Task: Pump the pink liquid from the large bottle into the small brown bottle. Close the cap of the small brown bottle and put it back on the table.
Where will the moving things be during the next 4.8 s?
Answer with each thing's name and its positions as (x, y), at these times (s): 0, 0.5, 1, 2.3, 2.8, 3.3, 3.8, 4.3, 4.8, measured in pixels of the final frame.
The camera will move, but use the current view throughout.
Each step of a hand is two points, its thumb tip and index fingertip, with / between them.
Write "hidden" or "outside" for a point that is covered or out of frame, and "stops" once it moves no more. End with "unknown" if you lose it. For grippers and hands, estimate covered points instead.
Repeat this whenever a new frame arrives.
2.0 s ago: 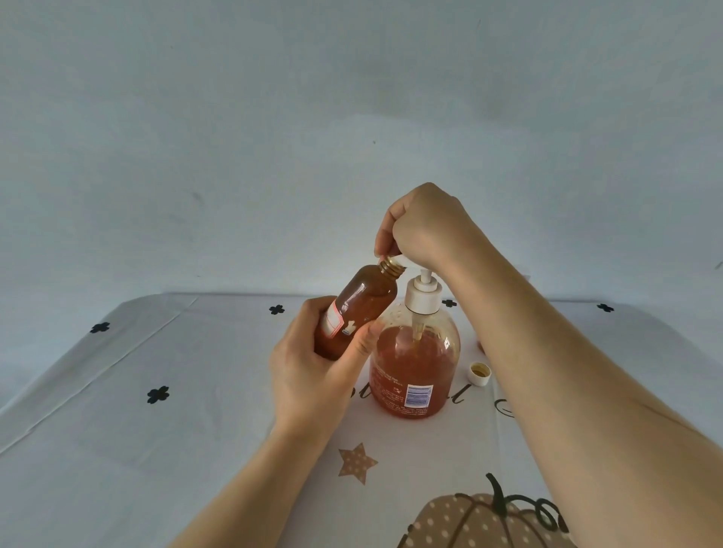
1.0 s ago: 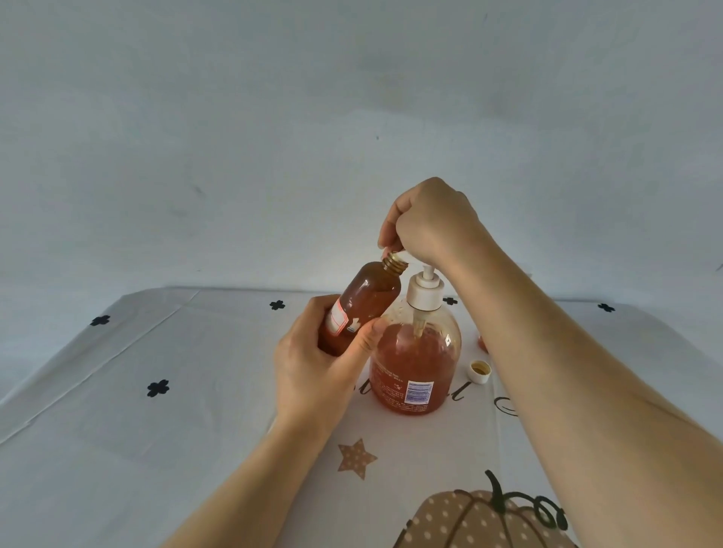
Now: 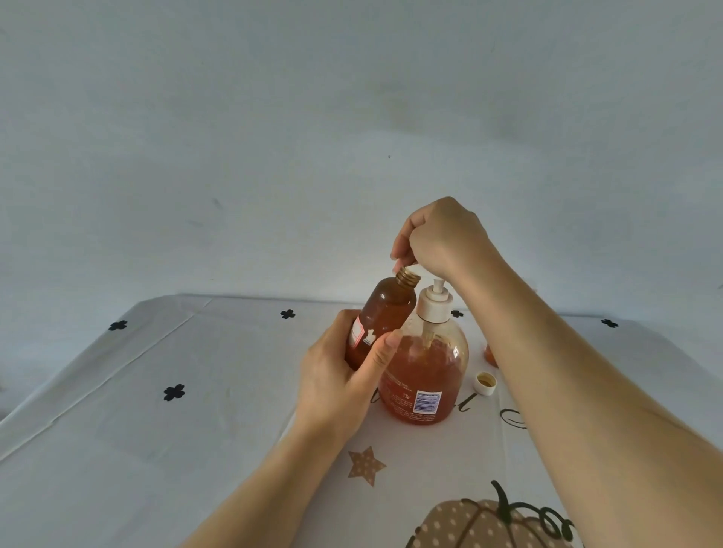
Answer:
small brown bottle: (383, 318) (381, 318) (377, 324) (380, 323) (382, 319) (381, 324) (379, 320) (366, 315) (519, 369)
left hand: (397, 328)/(382, 337) (398, 331)/(372, 350) (395, 337)/(368, 347) (405, 341)/(374, 334) (409, 337)/(377, 327) (404, 336)/(372, 335) (403, 333)/(375, 331) (410, 337)/(367, 333) (590, 411)/(535, 368)
right hand: (427, 247)/(392, 257) (418, 257)/(386, 264) (416, 270)/(392, 273) (422, 265)/(391, 273) (424, 253)/(390, 266) (429, 260)/(391, 272) (431, 244)/(397, 248) (491, 248)/(452, 229) (521, 347)/(500, 345)

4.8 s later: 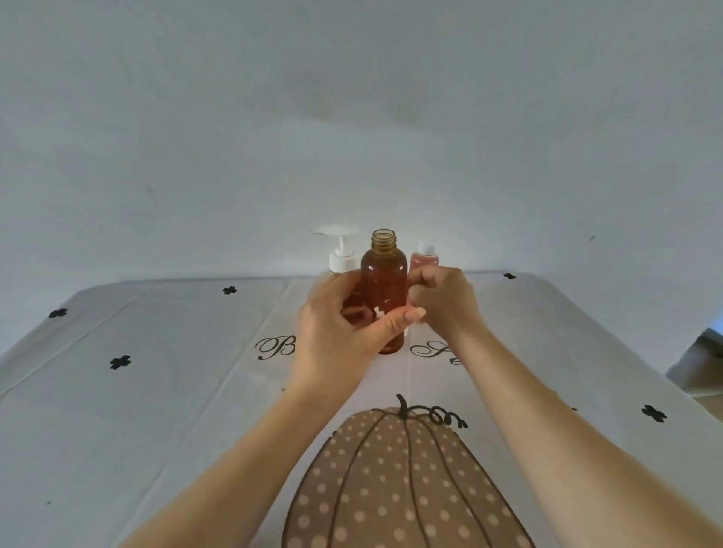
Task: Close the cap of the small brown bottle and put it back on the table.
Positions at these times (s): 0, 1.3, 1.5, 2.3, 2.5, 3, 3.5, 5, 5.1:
small brown bottle: (384, 290) (370, 318) (372, 319) (381, 323) stops
small white screw cap: hidden (418, 291) (415, 286) (402, 284) stops
left hand: (428, 312)/(397, 290) (396, 325)/(379, 305) (396, 327)/(376, 305) (408, 334)/(390, 304) (409, 334)/(391, 305) (407, 333)/(389, 303) (409, 333)/(389, 303) (416, 335)/(393, 305) (415, 334)/(392, 311)
right hand: (421, 293)/(401, 291) (409, 296)/(413, 279) (407, 289)/(415, 275) (404, 284)/(397, 265) (396, 289)/(402, 274) (407, 278)/(409, 263) (411, 279)/(403, 256) (396, 281)/(395, 278) (397, 278)/(397, 275)

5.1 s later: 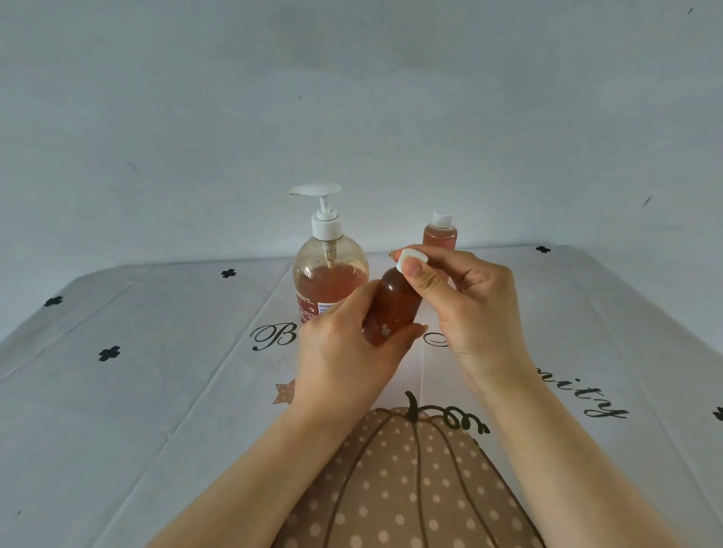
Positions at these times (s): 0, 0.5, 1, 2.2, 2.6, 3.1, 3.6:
large pump bottle of pink liquid: (331, 278) (331, 278) (331, 278) (331, 278) (331, 278) (327, 255) (329, 245)
small brown bottle: (393, 306) (374, 299) (392, 293) (423, 235) stops
small white screw cap: (411, 261) (390, 258) (394, 249) (424, 199) stops
small pink bottle with white cap: (439, 244) (439, 244) (441, 256) (451, 234) stops
left hand: (425, 323)/(397, 296) (405, 310)/(377, 277) (420, 295)/(400, 274) (424, 232)/(424, 203) (282, 259)/(269, 228) (281, 286)/(297, 241) (297, 267)/(304, 230)
right hand: (401, 257)/(400, 253) (406, 232)/(396, 233) (419, 261)/(440, 247) (480, 222)/(470, 202) (317, 305)/(359, 227) (300, 266)/(347, 209) (308, 252)/(352, 203)

